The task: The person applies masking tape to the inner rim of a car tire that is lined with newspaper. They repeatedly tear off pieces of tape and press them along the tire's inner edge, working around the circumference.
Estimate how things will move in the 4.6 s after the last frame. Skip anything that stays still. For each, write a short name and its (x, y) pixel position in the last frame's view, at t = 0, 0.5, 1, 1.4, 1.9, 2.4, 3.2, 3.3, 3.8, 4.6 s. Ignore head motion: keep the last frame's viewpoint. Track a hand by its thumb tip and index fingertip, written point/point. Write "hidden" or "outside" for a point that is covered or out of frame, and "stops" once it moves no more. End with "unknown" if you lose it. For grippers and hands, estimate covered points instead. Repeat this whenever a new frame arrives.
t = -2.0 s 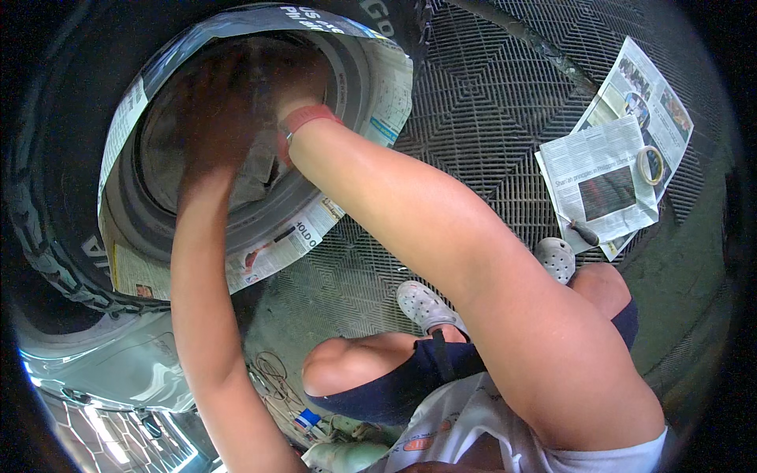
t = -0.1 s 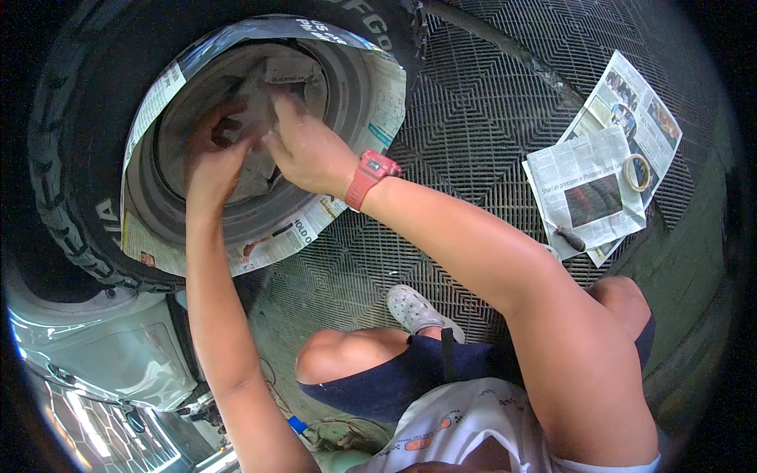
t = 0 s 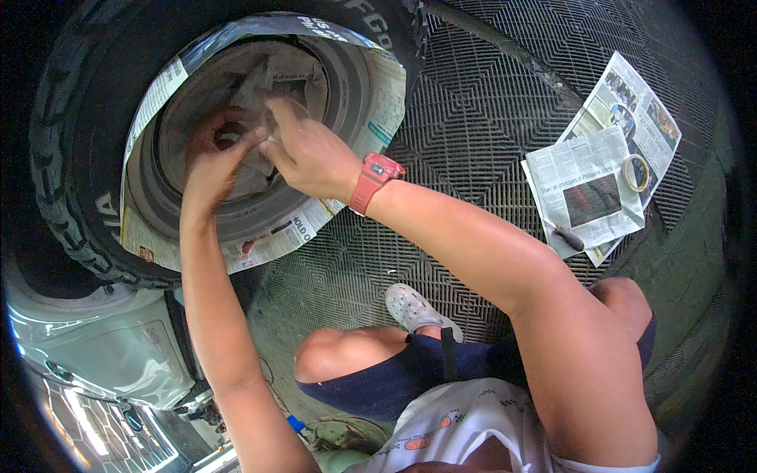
roll of masking tape: (272, 122) (289, 140) (328, 81) (317, 77) (318, 76) (315, 81) (291, 159) (288, 145) (329, 90) (328, 83)
strip of masking tape: hidden (256, 128) (271, 81) (267, 78) (264, 88) hidden hidden hidden hidden hidden
strip of masking tape: hidden hidden hidden hidden hidden hidden (266, 166) (238, 151) (263, 93) (261, 83)
left hand: (257, 130)/(250, 119) (222, 116)/(220, 110) (260, 74)/(254, 66) (261, 70)/(254, 56) (255, 87)/(259, 57) (244, 98)/(239, 71) (240, 156)/(237, 159) (225, 150)/(222, 152) (255, 85)/(245, 76) (248, 63)/(236, 58)
right hand: (266, 149)/(270, 106) (272, 146)/(283, 137) (289, 79)/(299, 78) (282, 64)/(284, 57) (272, 58)/(278, 57) (277, 83)/(283, 76) (277, 177)/(279, 159) (273, 178)/(275, 154) (280, 92)/(289, 91) (263, 64)/(275, 66)

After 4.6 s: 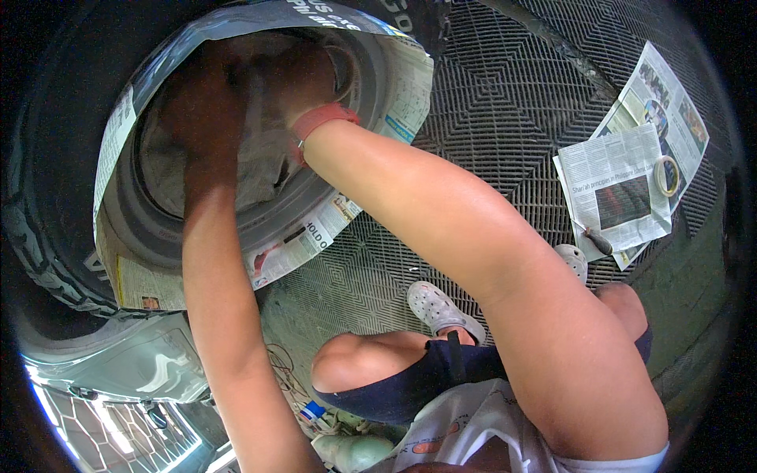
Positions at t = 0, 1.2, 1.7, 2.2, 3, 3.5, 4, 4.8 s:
roll of masking tape: (336, 73) (372, 166) (321, 220) (366, 243) (253, 170) (238, 172) (247, 159) (257, 141)
strip of masking tape: hidden hidden hidden (334, 244) (246, 208) (248, 209) (242, 198) hidden
left hand: (235, 61)/(220, 57) (303, 183)/(292, 152) (315, 221)/(313, 214) (309, 239)/(310, 238) (255, 220)/(240, 220) (252, 209)/(221, 209) (250, 207)/(215, 210) (260, 203)/(221, 202)
right hand: (255, 57)/(270, 58) (349, 187)/(354, 158) (325, 245)/(308, 198) (361, 243)/(358, 238) (252, 206)/(259, 186) (224, 197)/(231, 187) (221, 180)/(229, 173) (223, 162)/(234, 158)

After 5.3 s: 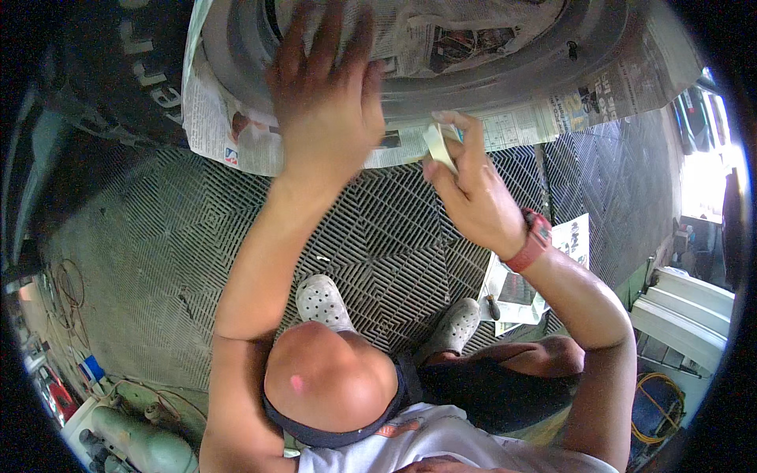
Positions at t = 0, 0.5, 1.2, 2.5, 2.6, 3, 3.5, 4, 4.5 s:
roll of masking tape: (442, 145) (437, 193) (466, 115) (483, 102) (483, 98) (479, 94) (477, 82) (474, 90) (477, 121)
strip of masking tape: hidden hidden (410, 141) (404, 100) hidden hidden hidden hidden hidden
left hand: (379, 81)/(376, 33) (425, 179)/(418, 174) (394, 138)/(388, 133) (369, 79)/(387, 71) (365, 67)/(382, 61) (347, 75)/(371, 66) (346, 77)/(375, 62) (340, 71)/(372, 54) (340, 93)/(362, 78)
right hand: (438, 161)/(447, 114) (441, 207)/(438, 179) (426, 143)/(435, 131) (420, 95)/(427, 89) (419, 94)/(427, 87) (406, 84)/(417, 79) (396, 50)/(411, 56) (398, 54)/(421, 59) (436, 107)/(444, 96)

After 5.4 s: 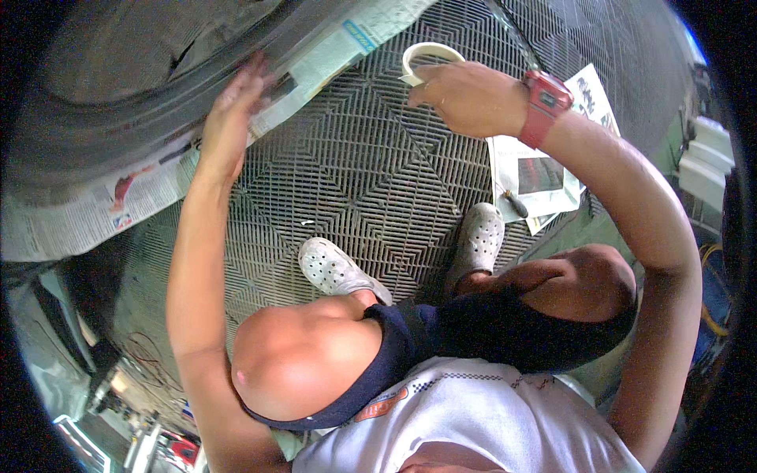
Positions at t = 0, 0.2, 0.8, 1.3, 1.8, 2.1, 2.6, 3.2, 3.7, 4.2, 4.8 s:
roll of masking tape: (432, 63) (444, 70) (440, 69) (427, 66) (426, 70) (430, 72) (384, 57) (355, 77) (345, 16) (275, 50) (278, 37)
strip of masking tape: hidden hidden hidden hidden hidden hidden hidden (267, 53) outside outside outside
left hand: (258, 81)/(262, 59) (289, 93)/(301, 53) (247, 45)/(272, 12) (253, 15)/outside (240, 15)/outside (238, 25)/(261, 1) (348, 56)/(335, 45) (189, 22)/(179, 25) (269, 3)/outside outside outside
right hand: (440, 103)/(418, 101) (452, 112)/(440, 105) (438, 107)/(436, 102) (424, 105)/(424, 101) (421, 107)/(420, 104) (427, 112)/(427, 110) (393, 96)/(387, 26) (356, 115)/(329, 91) outside (259, 11)/(254, 9) (275, 0)/(276, 1)

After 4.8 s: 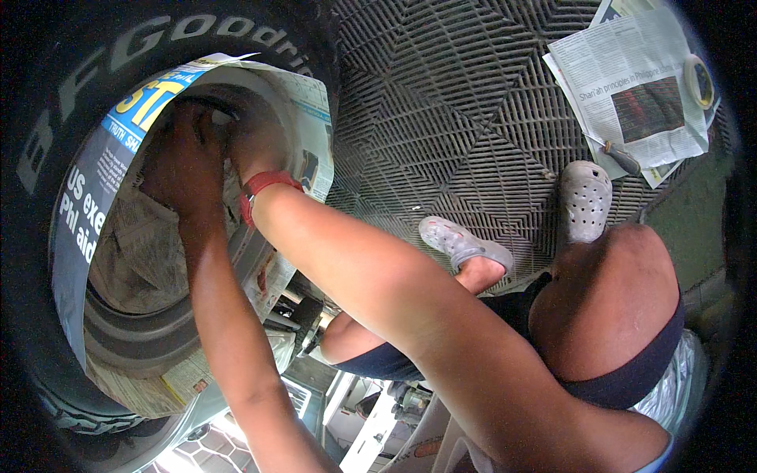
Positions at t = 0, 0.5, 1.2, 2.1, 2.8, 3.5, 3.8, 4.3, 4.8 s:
roll of masking tape: (272, 128) (279, 131) (279, 146) (286, 147) (287, 162) (317, 145) (316, 139) (268, 114) (249, 109)
left hand: (210, 113)/(191, 112) (199, 114)/(183, 112) (212, 156)/(219, 121) (220, 150)/(225, 121) (219, 153)/(219, 125) (209, 141)/(203, 109) (175, 139)/(168, 105) (164, 153)/(154, 116) (160, 150)/(148, 115)
right hand: (237, 117)/(241, 105) (240, 122)/(246, 114) (252, 138)/(257, 131) (242, 138)/(237, 128) (240, 168)/(234, 148) (273, 161)/(281, 129) (276, 155)/(283, 125) (209, 140)/(216, 111) (184, 112)/(178, 93)

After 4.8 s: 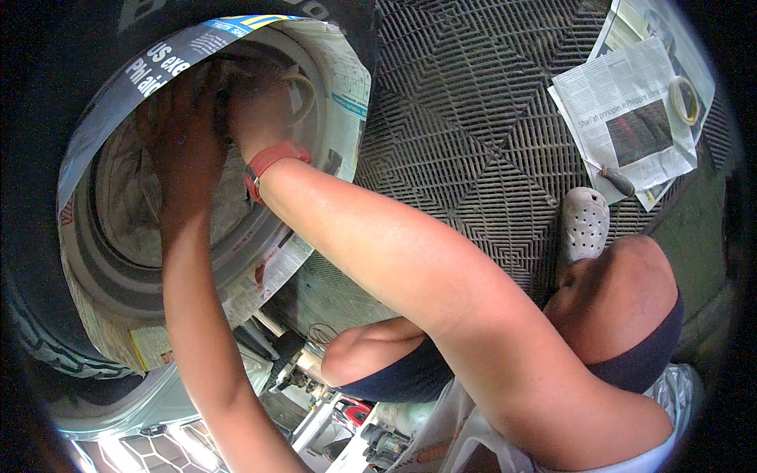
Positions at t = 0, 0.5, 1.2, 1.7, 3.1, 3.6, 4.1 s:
roll of masking tape: (293, 96) (291, 93) (291, 96) (293, 97) (286, 111) (250, 141) (272, 155)
left hand: (204, 105)/(207, 69) (208, 107)/(212, 72) (209, 106)/(214, 74) (210, 105)/(216, 68) (214, 80)/(198, 72) (221, 144)/(219, 139) (171, 143)/(164, 144)
right hand: (236, 80)/(235, 64) (236, 73)/(236, 64) (234, 76)/(237, 68) (242, 75)/(239, 66) (274, 118)/(292, 96) (250, 164)/(251, 103) (252, 180)/(247, 162)

